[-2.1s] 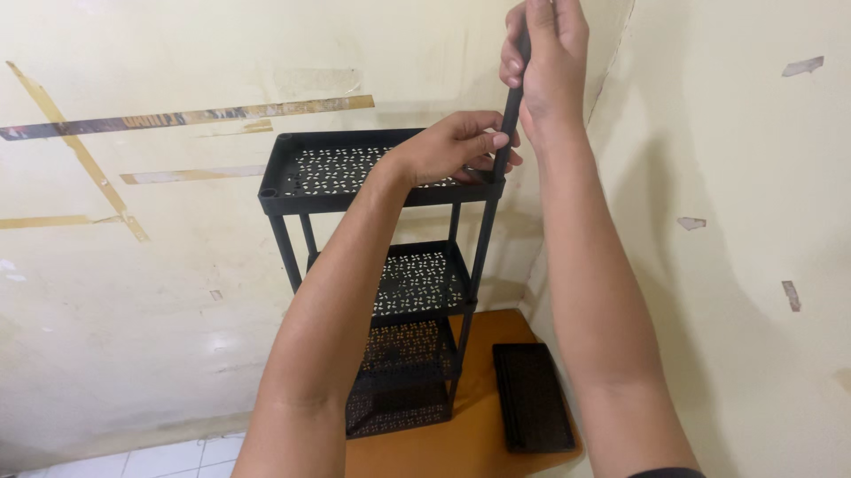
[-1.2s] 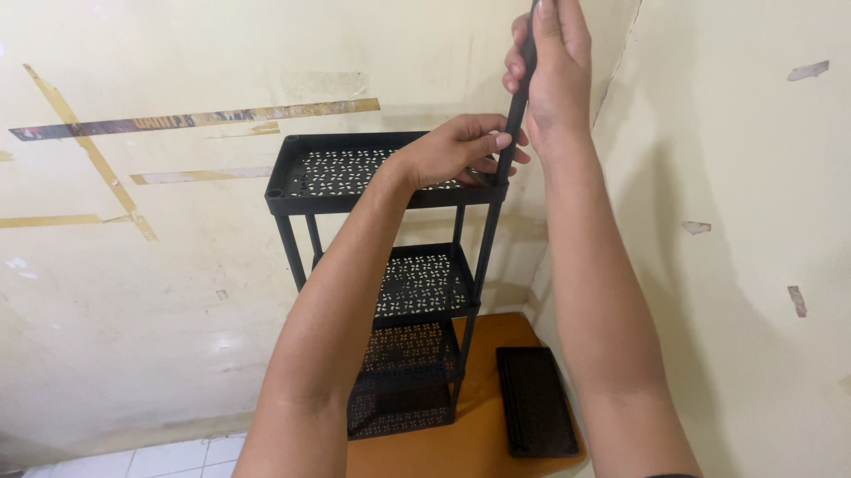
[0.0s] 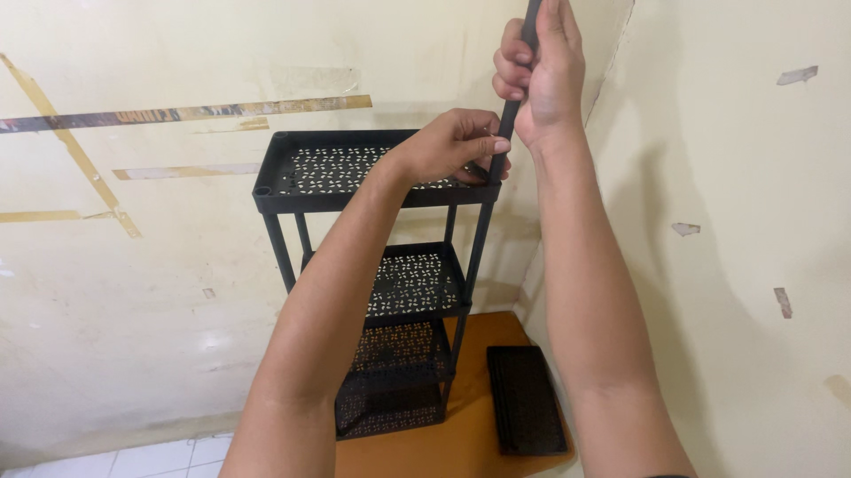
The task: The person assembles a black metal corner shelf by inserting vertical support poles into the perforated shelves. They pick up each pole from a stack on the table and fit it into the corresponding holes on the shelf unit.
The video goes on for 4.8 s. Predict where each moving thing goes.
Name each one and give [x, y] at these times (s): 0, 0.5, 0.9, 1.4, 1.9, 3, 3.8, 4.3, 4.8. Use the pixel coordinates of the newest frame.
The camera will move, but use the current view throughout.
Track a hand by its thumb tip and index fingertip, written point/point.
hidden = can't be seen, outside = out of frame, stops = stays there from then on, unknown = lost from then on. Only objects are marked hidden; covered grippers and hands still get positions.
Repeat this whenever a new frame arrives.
left hand: [511, 140]/[494, 155] [508, 136]/[516, 143] [508, 139]/[506, 152] [505, 113]/[525, 104] [510, 133]/[517, 142] [513, 137]/[517, 146] [513, 134]/[517, 146] [516, 136]/[512, 150] [512, 131]/[525, 134]
right hand: outside/[533, 23] outside outside/[535, 5] outside outside/[531, 4] outside outside outside outside

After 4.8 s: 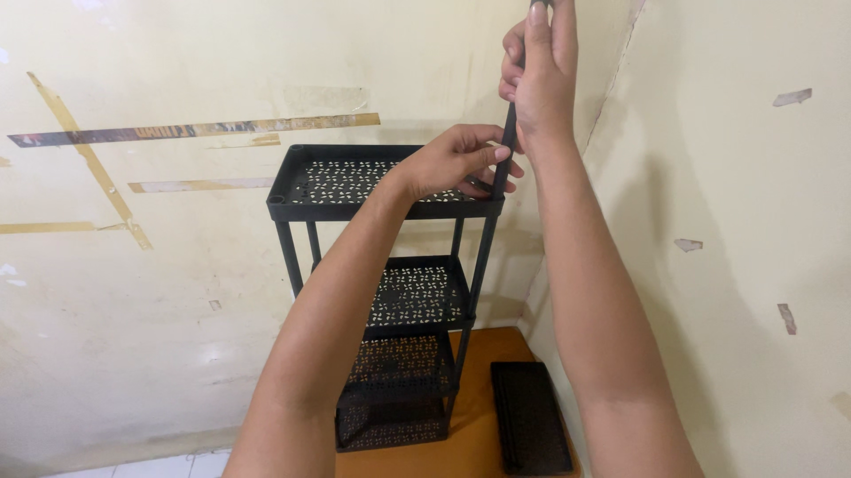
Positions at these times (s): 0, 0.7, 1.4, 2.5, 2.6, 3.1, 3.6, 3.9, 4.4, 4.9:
black support pole: [515, 105] [517, 106] [513, 114] [471, 122] stops
left hand: [508, 149]/[521, 151] [512, 154]/[504, 168] [515, 161]/[511, 164] [554, 331]/[562, 322] [550, 345]/[557, 335] [509, 403]/[518, 389] [502, 425]/[506, 408] [505, 426]/[508, 412] [500, 426]/[500, 415] [498, 432]/[497, 418]
right hand: [541, 6]/outside outside/[533, 13] [538, 37]/[512, 35] [590, 279]/[582, 270] [583, 305]/[574, 295] [538, 401]/[530, 394] [526, 431]/[524, 425] [512, 423]/[521, 414] [516, 424]/[518, 418] [514, 427]/[522, 421]

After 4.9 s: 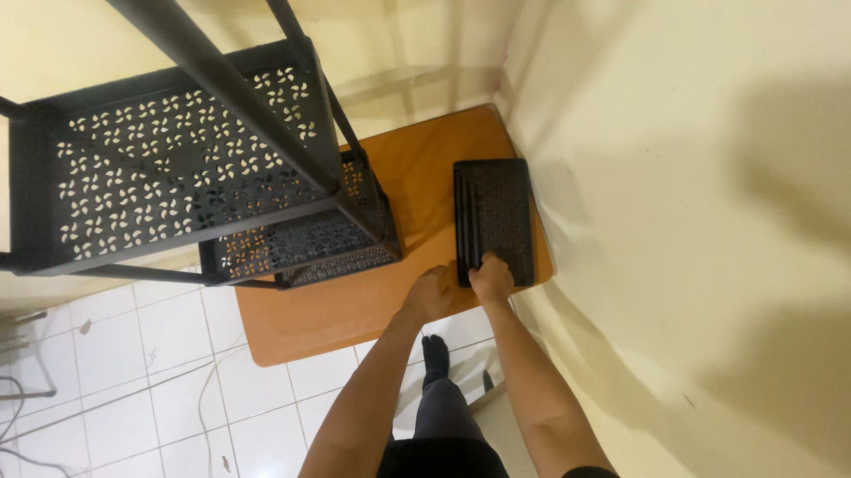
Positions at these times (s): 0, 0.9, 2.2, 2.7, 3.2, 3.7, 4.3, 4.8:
black support pole: [475, 226] [476, 207] hidden hidden hidden hidden hidden hidden
left hand: [448, 288]/[447, 270] [471, 230]/[471, 215] unknown
right hand: [472, 270]/[483, 260] [501, 224]/[499, 210] unknown

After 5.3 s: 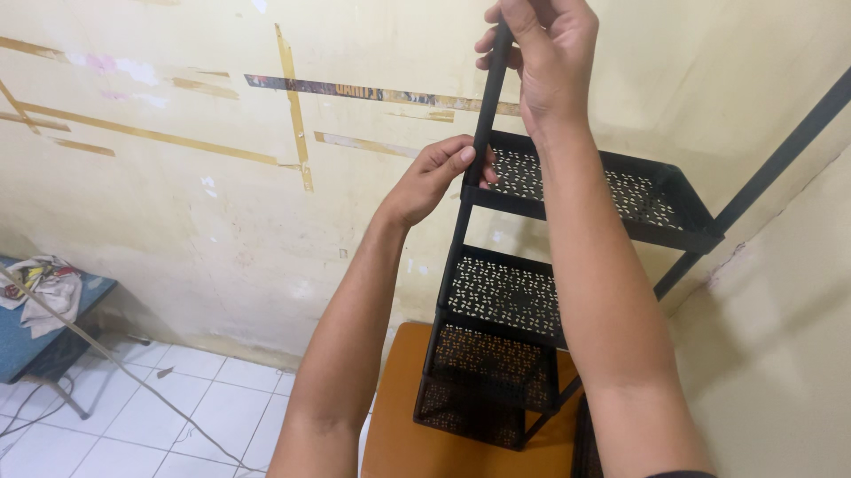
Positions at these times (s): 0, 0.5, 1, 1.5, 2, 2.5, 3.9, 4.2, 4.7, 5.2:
right hand: outside/[501, 4] outside outside outside outside outside outside/[501, 4] outside/[504, 9] outside outside/[502, 14]

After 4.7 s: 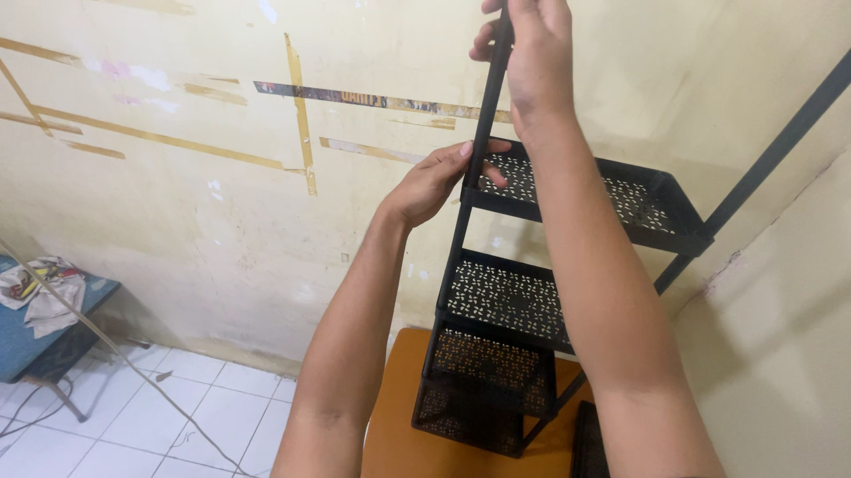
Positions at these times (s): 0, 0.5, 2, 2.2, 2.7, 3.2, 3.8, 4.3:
left hand: [472, 143]/[506, 154] [476, 152]/[489, 165] [474, 142]/[505, 151] [474, 150]/[494, 166] stops
right hand: outside/[499, 4] outside/[510, 18] outside outside outside/[504, 17] [505, 2]/outside outside/[492, 11] outside

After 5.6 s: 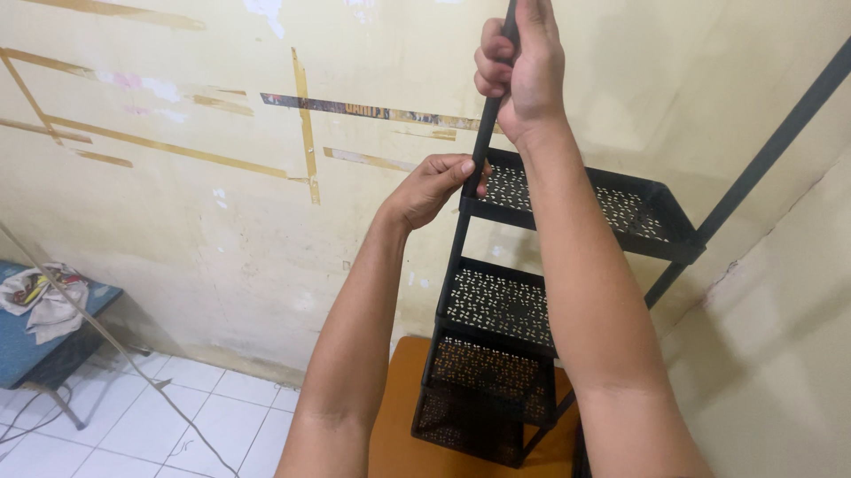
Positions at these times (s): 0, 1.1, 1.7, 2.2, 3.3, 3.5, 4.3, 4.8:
right hand: outside/[506, 8] outside/[511, 28] [524, 9]/[490, 16] [515, 22]/[484, 23] [519, 11]/[496, 19] outside/[503, 19] [511, 1]/[496, 33] [519, 17]/[497, 52]

